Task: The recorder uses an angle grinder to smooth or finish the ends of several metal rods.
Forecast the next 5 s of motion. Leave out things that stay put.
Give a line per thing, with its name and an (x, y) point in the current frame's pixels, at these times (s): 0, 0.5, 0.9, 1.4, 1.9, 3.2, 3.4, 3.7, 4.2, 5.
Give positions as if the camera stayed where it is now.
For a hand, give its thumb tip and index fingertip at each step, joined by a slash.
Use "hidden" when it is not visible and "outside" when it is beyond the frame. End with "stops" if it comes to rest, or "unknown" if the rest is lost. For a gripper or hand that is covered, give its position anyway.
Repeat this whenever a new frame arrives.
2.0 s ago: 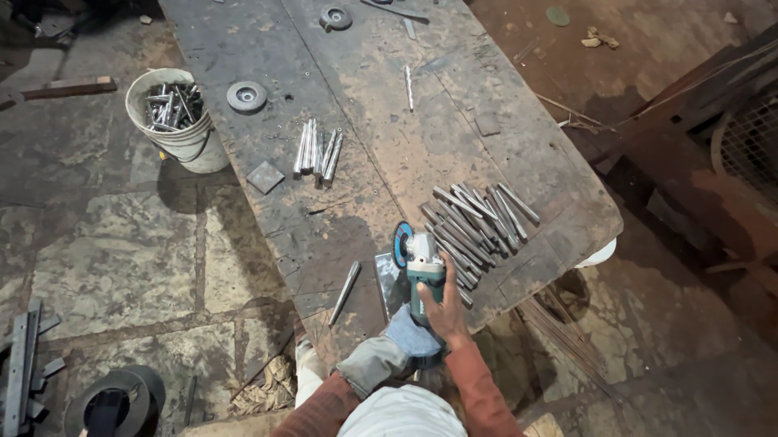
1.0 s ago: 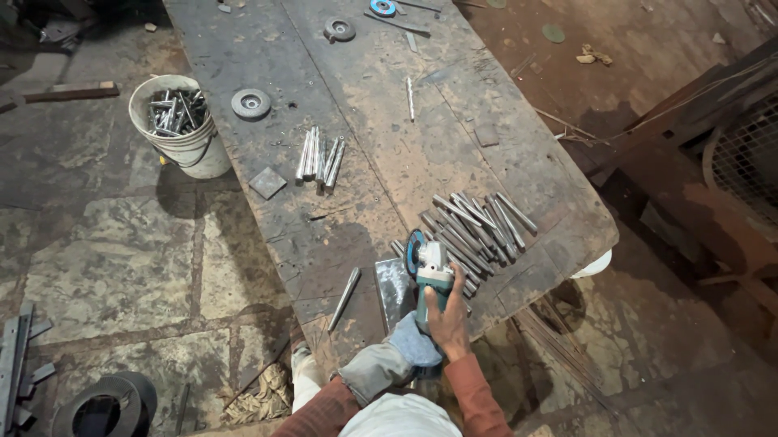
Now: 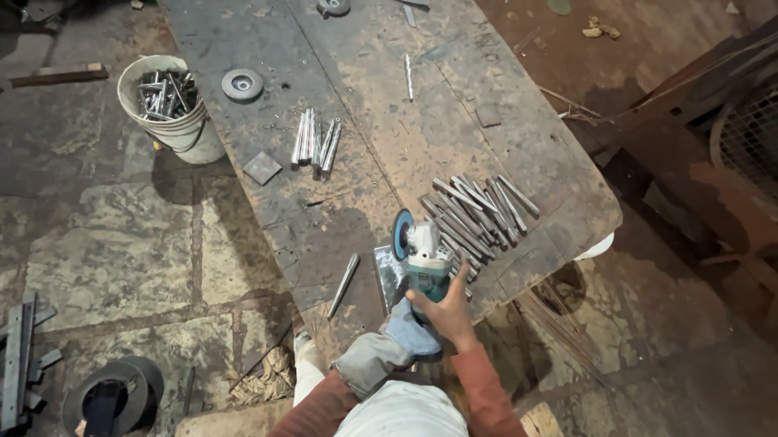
teal angle grinder with blue disc: (427, 274) (439, 273) (445, 280) (461, 289) (472, 334) (473, 327) (473, 324) (472, 322) (458, 319) (461, 313)
shiny steel rod: (343, 285) (343, 285) (343, 285) (343, 285) (345, 294) (405, 319) stops
left hand: (452, 327)/(450, 300) (458, 347)/(453, 322) (467, 352)/(469, 340) (435, 345)/(421, 327) (333, 302)/(329, 313) (396, 343)/(400, 350) (397, 344)/(400, 351) (400, 340)/(402, 349) (402, 339)/(400, 346) (398, 344)/(397, 350)
right hand: (411, 291)/(450, 253) (423, 298)/(428, 283) (429, 306)/(430, 285) (447, 318)/(448, 304) (457, 358)/(458, 345) (465, 356)/(472, 338) (467, 353)/(471, 340) (467, 351)/(470, 340) (459, 349)/(464, 336) (460, 343)/(464, 333)

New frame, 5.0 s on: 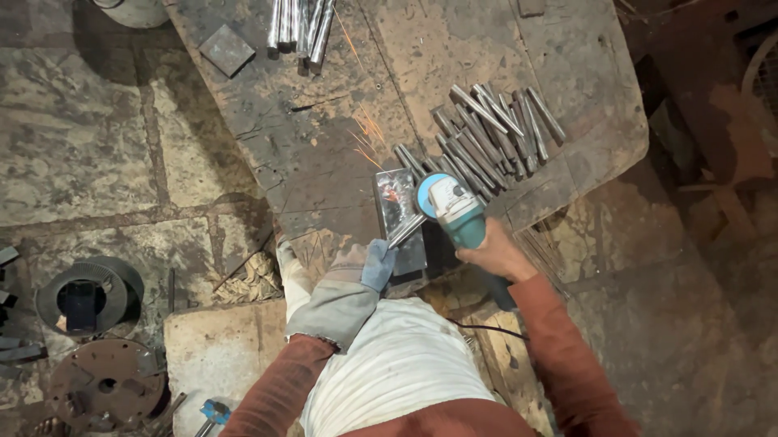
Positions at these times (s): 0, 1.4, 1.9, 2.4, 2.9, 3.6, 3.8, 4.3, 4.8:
teal angle grinder with blue disc: (463, 222) (455, 236) (451, 236) (475, 267) (458, 289) (451, 283) (451, 283) (446, 283) (453, 284)
shiny steel rod: (404, 233) (398, 240) (397, 239) (394, 237) (395, 241) (394, 246) (392, 250) (387, 263) (391, 261)
left hand: (390, 248)/(387, 252) (392, 254)/(389, 254) (390, 253)/(386, 256) (372, 252)/(375, 264) (374, 257)/(379, 270) (378, 263)/(386, 279) (378, 267)/(388, 280) stops
right hand: (458, 254)/(463, 242) (452, 268)/(458, 247) (453, 269)/(458, 237) (462, 297)/(468, 274) (450, 321)/(451, 289) (442, 316)/(443, 287) (442, 317)/(441, 290) (443, 319)/(440, 292) (445, 317)/(445, 295)

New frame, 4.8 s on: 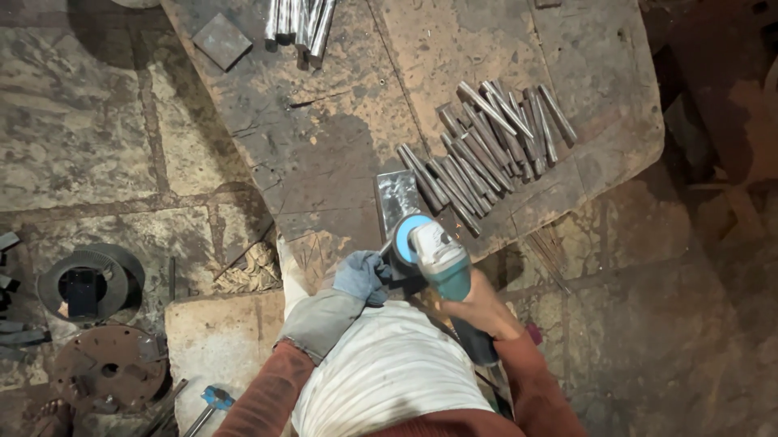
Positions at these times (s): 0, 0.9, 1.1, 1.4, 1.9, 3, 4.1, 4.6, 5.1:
left hand: (377, 255)/(382, 264) (373, 249)/(383, 272) (374, 250)/(377, 272) (374, 253)/(378, 261) (379, 251)/(384, 258) (386, 271)/(387, 273) (381, 252)/(385, 260) (380, 252)/(385, 262) (375, 250)/(387, 272)

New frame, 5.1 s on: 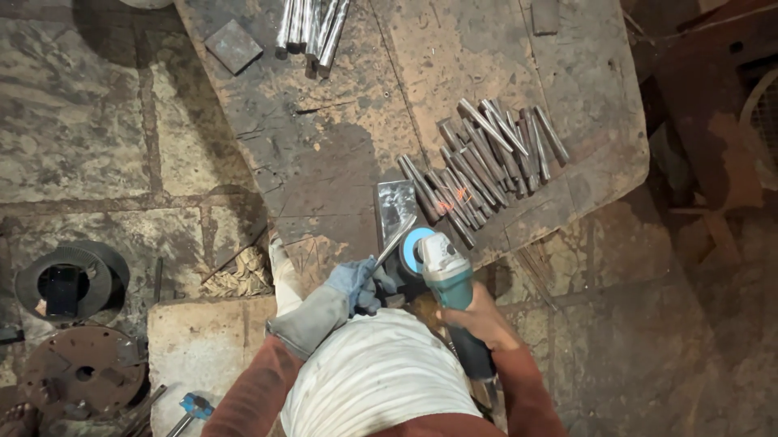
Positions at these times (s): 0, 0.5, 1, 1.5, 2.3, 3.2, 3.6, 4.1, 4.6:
teal angle grinder with blue disc: (451, 283) (464, 292) (465, 294) (467, 289) (444, 272) (476, 273) (470, 267) stops
left hand: (375, 259)/(385, 281) (373, 255)/(376, 267) (374, 253)/(374, 262) (378, 261)/(374, 259) (383, 259)/(376, 260) (378, 263)/(377, 258) (380, 269)/(380, 262) stops
right hand: (441, 315)/(442, 297) (450, 323)/(453, 304) (450, 323)/(457, 301) (452, 319)/(459, 294) (435, 303)/(445, 270) (462, 302)/(468, 284) (458, 298)/(464, 276) stops

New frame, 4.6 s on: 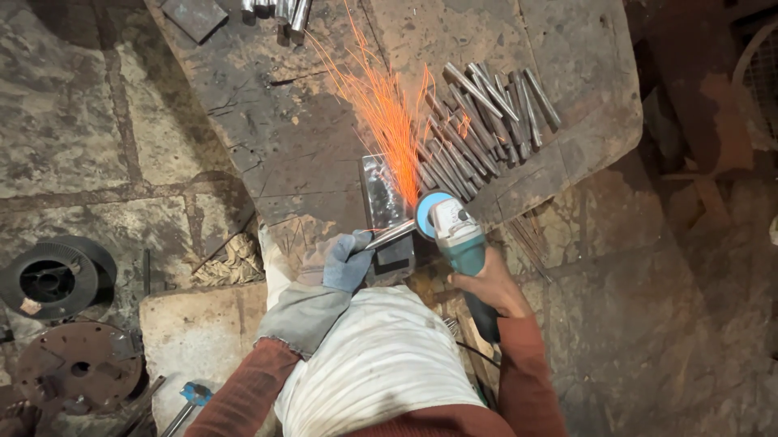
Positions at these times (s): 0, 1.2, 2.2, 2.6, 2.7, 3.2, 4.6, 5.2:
teal angle grinder with blue disc: (463, 246) (444, 278) (448, 278) (447, 276) (444, 282) (446, 279) (459, 278) (449, 274)
left hand: (371, 249)/(366, 247) (369, 252)/(368, 252) (369, 250)/(367, 254) (371, 253)/(370, 250) (371, 253)/(371, 250) (373, 251)/(373, 250) (375, 241)/(373, 242) (379, 230)/(379, 238)
right hand: (452, 278)/(456, 257) (436, 311)/(442, 278) (438, 311)/(444, 276) (437, 309)/(443, 271) (436, 314)/(441, 274) (438, 310)/(438, 282) (447, 308)/(451, 281) (440, 306)/(443, 274)

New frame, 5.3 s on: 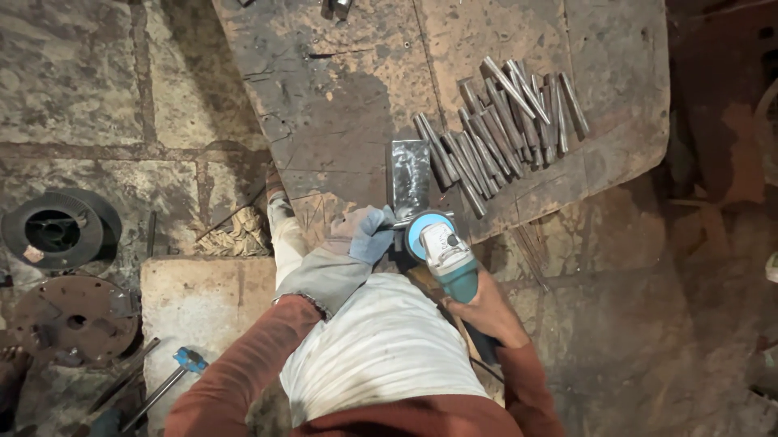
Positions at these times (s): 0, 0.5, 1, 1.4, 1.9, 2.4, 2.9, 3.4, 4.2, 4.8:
teal angle grinder with blue disc: (456, 272) (452, 271) (452, 268) (459, 270) (449, 262) (450, 260) (455, 265) (447, 259) (441, 251) (451, 263)
shiny steel rod: (405, 223) (409, 220) (418, 206) (413, 200) (408, 209) (412, 203) (409, 191) (408, 201) (404, 196) (402, 197)
left hand: (394, 221)/(392, 228) (394, 229)/(391, 229) (388, 216)/(393, 221) (393, 212)/(389, 208) (390, 216)/(387, 220) (384, 215)/(387, 219) (393, 203)/(389, 199) (391, 218)/(387, 216) (381, 204)/(383, 209) (388, 207)/(380, 211)
right hand: (446, 302)/(451, 270) (445, 301)/(452, 264) (446, 300)/(454, 267) (450, 301)/(454, 272) (443, 292)/(449, 259) (446, 289)/(453, 267) (446, 294)/(453, 267) (438, 289)/(445, 256) (434, 282)/(441, 258) (442, 294)/(448, 266)

